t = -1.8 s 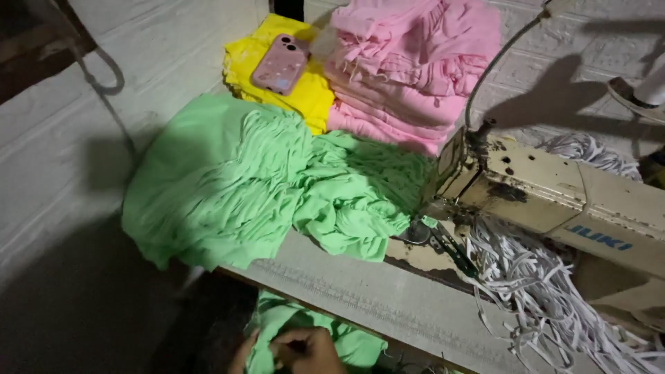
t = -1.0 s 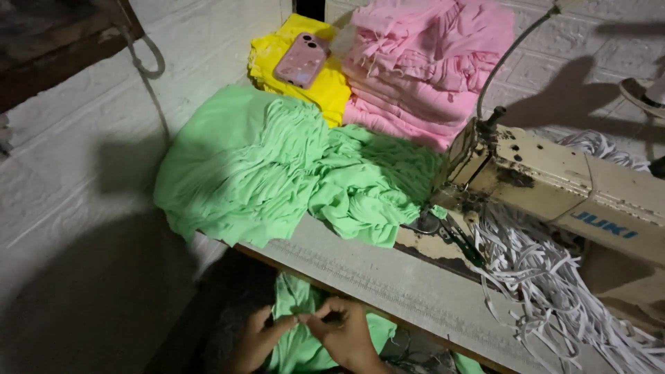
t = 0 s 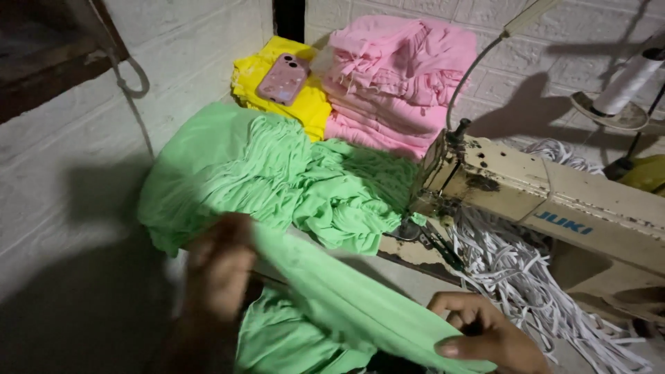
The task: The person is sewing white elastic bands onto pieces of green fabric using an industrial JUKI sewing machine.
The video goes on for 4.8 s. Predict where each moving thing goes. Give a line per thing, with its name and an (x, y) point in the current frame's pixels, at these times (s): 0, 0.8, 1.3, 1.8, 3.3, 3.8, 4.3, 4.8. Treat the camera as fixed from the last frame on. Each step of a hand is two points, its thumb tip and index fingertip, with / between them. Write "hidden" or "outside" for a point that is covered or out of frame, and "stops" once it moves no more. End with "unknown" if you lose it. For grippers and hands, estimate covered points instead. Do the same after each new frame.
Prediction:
green fabric piece: (343, 306) (380, 299) (397, 285) (400, 252) (415, 207) stops
white elastic band: hidden hidden hidden hidden (419, 250) (391, 262) (380, 250) (377, 290)
left hand: (244, 244)/(247, 224) (328, 266)/(347, 269) (389, 286)/(379, 297) (397, 230)/(389, 233) (404, 272)/(396, 289) (311, 234)/(315, 232) (295, 211)/(299, 220) (311, 224)/(312, 226)
right hand: (435, 336)/(426, 333) (456, 307)/(452, 290) (434, 290)/(430, 290) (430, 252)/(415, 239) (417, 293)/(409, 284) (477, 289)/(477, 298) (475, 303)/(468, 310) (472, 295)/(466, 300)

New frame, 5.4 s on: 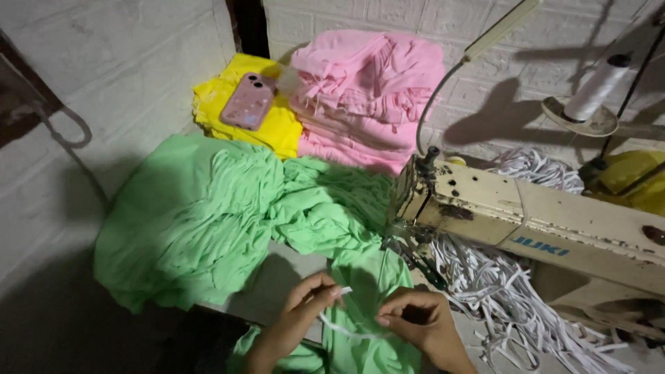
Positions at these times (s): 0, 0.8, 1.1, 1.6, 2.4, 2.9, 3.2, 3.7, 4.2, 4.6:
green fabric piece: (369, 301) (369, 301) (369, 301) (369, 301) (369, 301) (369, 301) (369, 301) (381, 254) (378, 263) (381, 258)
white elastic band: (348, 332) (369, 327) (373, 328) (366, 314) (384, 304) (381, 321) (382, 321) (381, 312) stops
left hand: (336, 286)/(337, 301) (365, 324)/(366, 331) (366, 318)/(364, 328) (363, 307)/(364, 314) (385, 266)/(389, 264) (377, 269)/(375, 270) (376, 267)/(374, 272) (374, 266)/(367, 250) (375, 267)/(380, 261) (358, 268)/(368, 272)
right hand: (376, 318)/(376, 314) (369, 329)/(372, 336) (370, 332)/(377, 325) (377, 318)/(375, 315) (395, 274)/(392, 272) (386, 273)/(385, 272) (383, 272)/(380, 272) (379, 270)/(379, 262) (385, 276)/(381, 265) (389, 294)/(376, 280)

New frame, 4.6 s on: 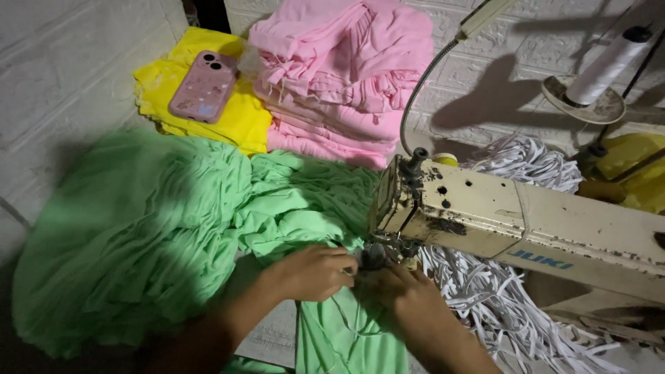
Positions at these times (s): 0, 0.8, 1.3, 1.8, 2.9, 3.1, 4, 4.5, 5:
green fabric piece: (348, 330) (354, 317) (353, 313) (370, 341) (385, 338) (382, 339) (378, 340) (340, 299) (325, 271)
white elastic band: (364, 332) (360, 293) (360, 290) hidden (387, 302) (384, 301) (384, 295) hidden hidden
left hand: (338, 281)/(349, 284) (336, 249)/(359, 252) (337, 250)/(349, 252) (399, 292)/(372, 246) (398, 316)/(374, 259) (398, 311)/(375, 257) (397, 305)/(374, 251) (355, 303)/(375, 256) (325, 274)/(366, 256)
right hand: (371, 316)/(357, 299) (403, 289)/(407, 298) (404, 287)/(405, 296) (547, 339)/(536, 303) (570, 346)/(584, 326) (569, 351)/(599, 323) (549, 345)/(605, 326) unknown

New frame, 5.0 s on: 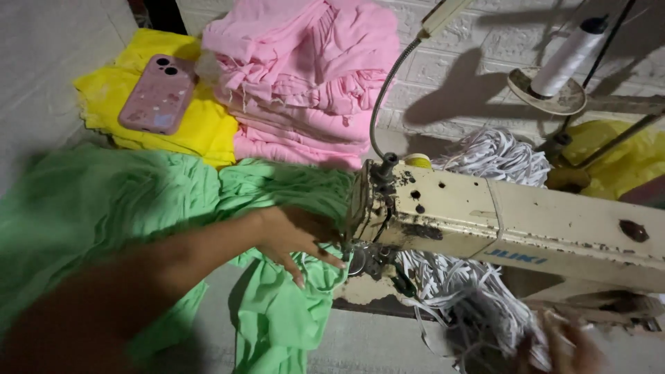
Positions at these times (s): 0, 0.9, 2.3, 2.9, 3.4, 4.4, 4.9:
green fabric piece: (291, 306) (298, 319) (262, 363) outside (277, 350) (296, 359) (287, 329)
dark green thread snips: (403, 280) hidden outside (358, 331) (412, 285) stops
left hand: (302, 291)/(345, 266) (346, 219)/(347, 207) outside outside outside/(262, 353) (333, 341)/(313, 321) outside
right hand: (508, 338)/(521, 308) (385, 296)/(375, 255) outside (359, 350)/(359, 347) (297, 358)/(301, 329) outside outside/(366, 368)

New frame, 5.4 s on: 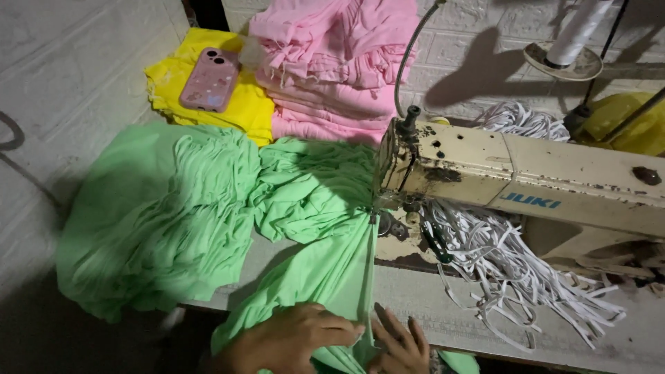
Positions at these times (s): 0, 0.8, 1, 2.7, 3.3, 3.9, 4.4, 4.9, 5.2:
green fabric piece: (312, 286) (332, 249) (334, 242) (335, 267) (317, 286) (318, 282) (329, 245) (309, 281) (301, 277)
left hand: outside/(361, 338) (329, 329)/(369, 289) (336, 320)/(371, 275) (380, 352)/(357, 335) (342, 370)/(355, 324) outside/(353, 349) (343, 324)/(370, 281) (360, 276)/(371, 236) (362, 262)/(362, 220)
right hand: (371, 356)/(370, 333) (358, 340)/(360, 335) (372, 329)/(373, 332) unknown

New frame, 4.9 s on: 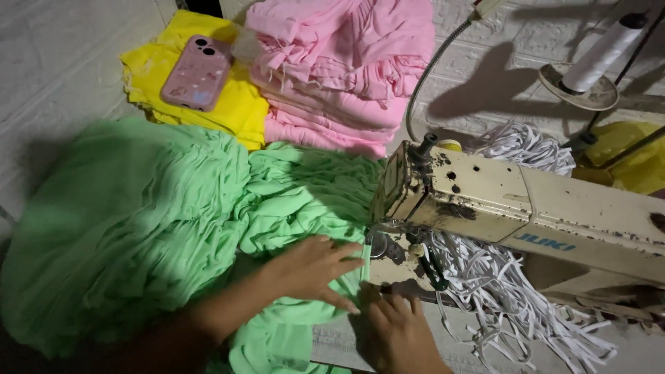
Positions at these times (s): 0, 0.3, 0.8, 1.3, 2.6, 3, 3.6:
green fabric piece: (296, 310) (288, 307) (283, 346) (284, 350) (331, 288) (313, 325) (297, 303)
left hand: (354, 311)/(366, 262) (356, 294)/(357, 243) (386, 338)/(330, 319) (354, 289)/(324, 308) outside/(366, 343) (336, 355)/(368, 302) (347, 304)/(361, 258)
right hand: (360, 345)/(359, 305) (358, 294)/(363, 283) (346, 356)/(348, 348) (365, 320)/(360, 298) unknown

